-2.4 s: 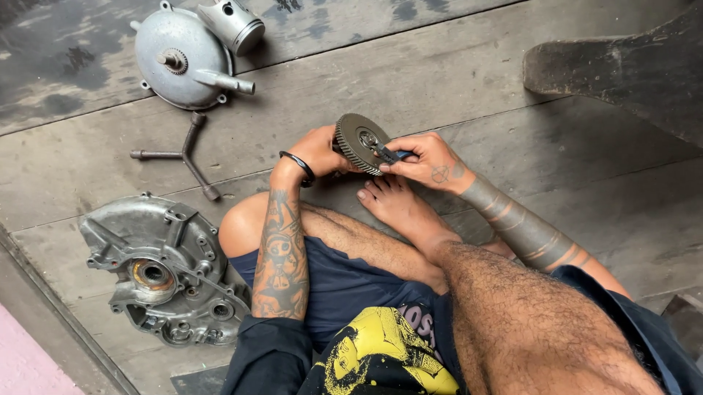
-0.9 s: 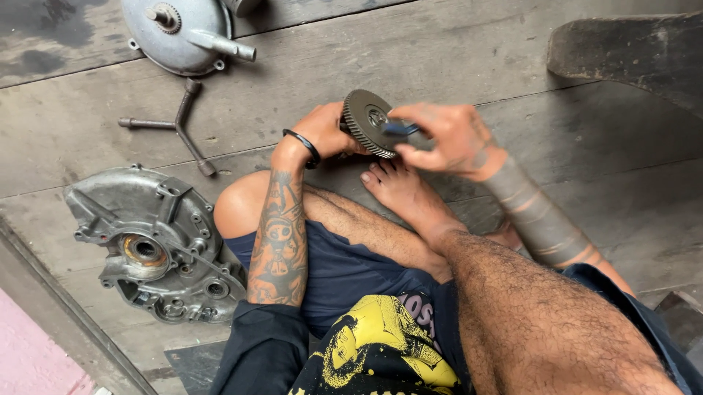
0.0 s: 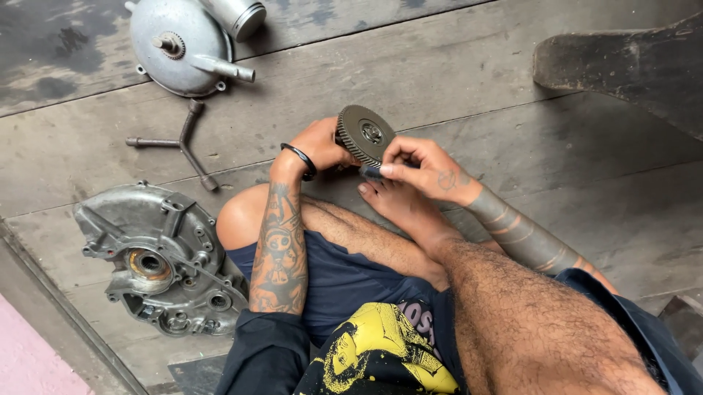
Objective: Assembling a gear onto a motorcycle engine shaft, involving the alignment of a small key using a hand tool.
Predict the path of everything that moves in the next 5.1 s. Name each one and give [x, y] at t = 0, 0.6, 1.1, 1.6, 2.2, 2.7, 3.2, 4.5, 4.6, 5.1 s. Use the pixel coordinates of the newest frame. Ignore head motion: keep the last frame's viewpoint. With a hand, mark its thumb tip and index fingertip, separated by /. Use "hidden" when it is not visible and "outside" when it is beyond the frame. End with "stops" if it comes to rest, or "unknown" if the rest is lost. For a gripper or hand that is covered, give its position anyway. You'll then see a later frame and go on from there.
small blue-handled brush: [393, 169] [414, 154] [418, 136] [409, 150] [418, 124] [391, 116] [378, 106] [423, 146] [420, 135] [407, 103]
right hand: [382, 170]/[383, 167] [401, 155]/[403, 154] [406, 139]/[408, 139] [353, 181]/[360, 178] [396, 121]/[399, 122] [376, 118]/[379, 119] [362, 109]/[365, 108] [410, 148]/[414, 150] [355, 186]/[364, 186] [392, 107]/[395, 107]

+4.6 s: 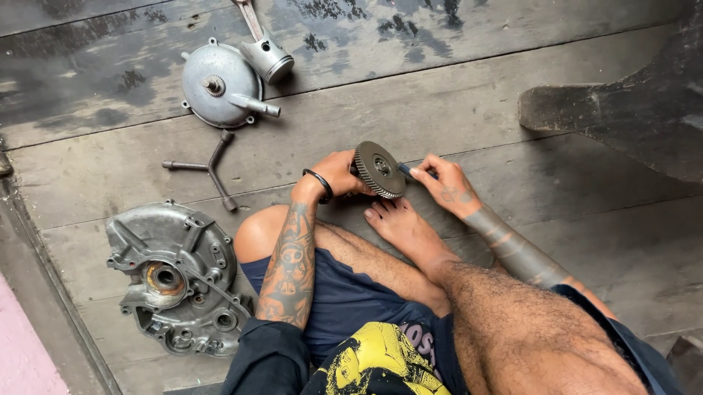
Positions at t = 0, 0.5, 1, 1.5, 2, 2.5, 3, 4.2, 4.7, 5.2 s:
steel helical gear with shaft: [378, 170] [376, 171] [381, 171] [364, 120] [324, 106] [339, 110] [342, 113] [355, 133] stops
small blue-handled brush: [425, 172] [414, 145] [458, 150] [457, 153] [454, 154] [456, 152] [447, 140] [392, 129] [435, 109] [420, 131]
small nut with tab washer: hidden hidden hidden [364, 112] [319, 104] [339, 108] [342, 110] [356, 134] stops
left hand: [374, 195]/[369, 172] [376, 195]/[369, 170] [375, 194]/[375, 176] [372, 148]/[366, 139] [359, 130]/[340, 110] [352, 131]/[341, 115] [350, 131]/[343, 117] [336, 111]/[344, 111] [340, 109]/[346, 112] [345, 110]/[352, 114]
right hand: [365, 215]/[373, 215] [400, 148]/[403, 148] [454, 146]/[454, 148] [453, 150]/[453, 153] [451, 148]/[449, 152] [453, 147]/[451, 151] [445, 137]/[441, 143] [381, 117]/[375, 120] [404, 113]/[413, 107] [391, 139]/[397, 138]

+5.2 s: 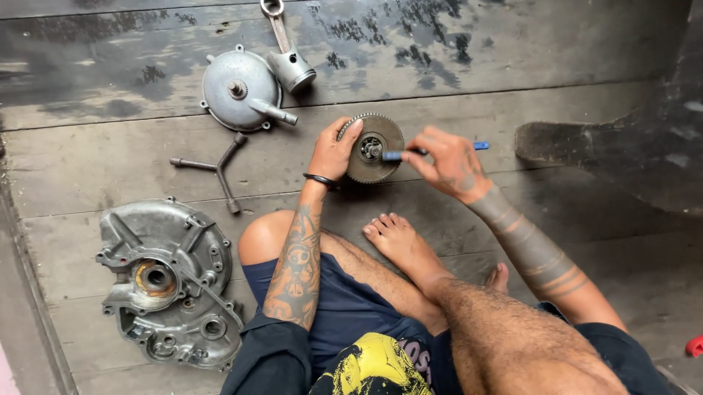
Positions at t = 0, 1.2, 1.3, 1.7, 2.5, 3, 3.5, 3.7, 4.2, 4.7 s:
steel helical gear with shaft: [371, 148] [374, 147] [374, 145] [371, 143] [372, 140] [376, 140] [391, 133] [385, 139] stops
small blue-handled brush: [434, 150] [411, 100] [404, 103] [423, 101] [427, 156] [423, 156] [415, 141] [412, 143] [414, 153] [424, 165]
small nut with tab washer: [372, 149] [375, 147] [376, 144] [371, 143] [373, 140] [377, 140] [386, 138] [390, 136] [399, 134] [400, 140]
left hand: [361, 122]/[365, 127] [350, 118]/[356, 131] [348, 116]/[356, 129] [345, 116]/[350, 132] [342, 115]/[356, 118] [348, 111]/[360, 118] [381, 127]/[380, 112] [386, 141]/[375, 116] [386, 145]/[378, 119] [387, 156]/[382, 125]
right hand: [406, 155]/[410, 154] [370, 115]/[382, 112] [368, 119]/[375, 114] [387, 108]/[395, 107] [394, 165]/[402, 161] [392, 155]/[397, 155] [408, 141]/[409, 145] [405, 143]/[406, 147] [406, 153]/[405, 151] [420, 166]/[417, 165]

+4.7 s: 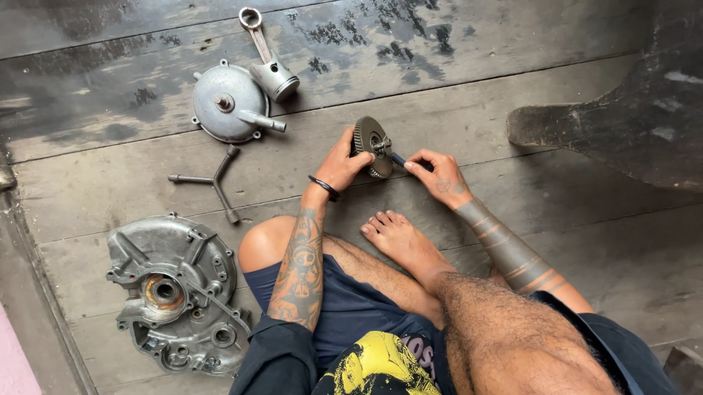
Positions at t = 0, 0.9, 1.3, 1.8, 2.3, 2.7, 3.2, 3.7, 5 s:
steel helical gear with shaft: [372, 147] [371, 147] [372, 148] [376, 153] [376, 161] [374, 162] [372, 164] [373, 166] [369, 162]
small blue-handled brush: [415, 165] [408, 180] [417, 166] [441, 169] [430, 184] stops
small nut with tab washer: [386, 143] [383, 142] [387, 145] [391, 151] [391, 159] [388, 163] [387, 166] [391, 170] [391, 169]
left hand: [374, 159]/[368, 130] [372, 154]/[370, 136] [375, 160]/[369, 134] [381, 175]/[371, 133] [378, 180]/[373, 140] [377, 185]/[367, 141] [375, 193]/[365, 142] [378, 195]/[367, 144] [378, 178]/[376, 161]
right hand: [409, 166]/[407, 165] [391, 187]/[390, 185] [410, 169]/[411, 165] [419, 174]/[421, 163] [387, 175]/[386, 150] [385, 175]/[387, 156] [395, 179]/[394, 151] [386, 182]/[386, 159] [393, 180]/[385, 154]

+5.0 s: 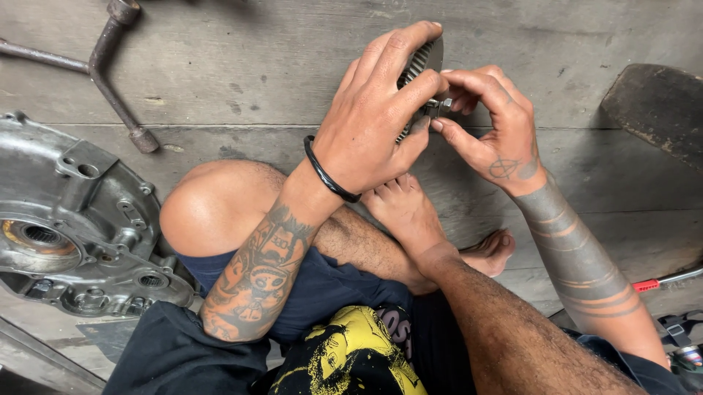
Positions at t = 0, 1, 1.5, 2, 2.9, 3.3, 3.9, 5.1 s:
left hand: [422, 123]/[436, 95] [416, 131]/[431, 38] [415, 124]/[405, 36] [413, 123]/[412, 37] [417, 116]/[411, 31] [414, 117]/[413, 34] [414, 120]/[414, 35] [420, 125]/[428, 38]
right hand: [437, 123]/[444, 75] [448, 102]/[450, 113] [442, 103]/[447, 95] [446, 96]/[451, 113] [448, 106]/[456, 99] [456, 105]/[457, 94] [450, 101]/[455, 99] [454, 120]/[462, 100]

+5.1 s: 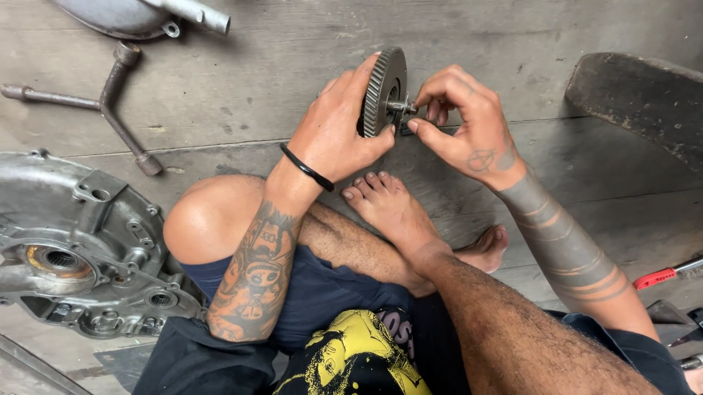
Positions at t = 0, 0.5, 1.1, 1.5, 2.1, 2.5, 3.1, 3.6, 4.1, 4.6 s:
steel helical gear with shaft: [383, 97] [386, 96] [386, 97] [387, 98] [386, 98] [385, 97] [384, 114] [387, 119] stops
small nut with tab washer: [410, 109] [414, 109] [414, 111] [413, 112] [416, 109] [442, 88] stops
left hand: [387, 133]/[379, 56] [386, 135]/[381, 55] [387, 136]/[381, 56] [387, 137]/[383, 58] [388, 135]/[381, 56] [387, 137]/[383, 56] [382, 166]/[382, 80] [385, 176]/[380, 85] [389, 174]/[382, 85] [394, 172]/[387, 83]
right hand: [416, 125]/[419, 106] [423, 121]/[417, 106] [418, 121]/[417, 107] [420, 122]/[428, 93] [409, 122]/[413, 105] [445, 97]/[443, 76] [404, 138]/[411, 124] [407, 140]/[411, 130] stops

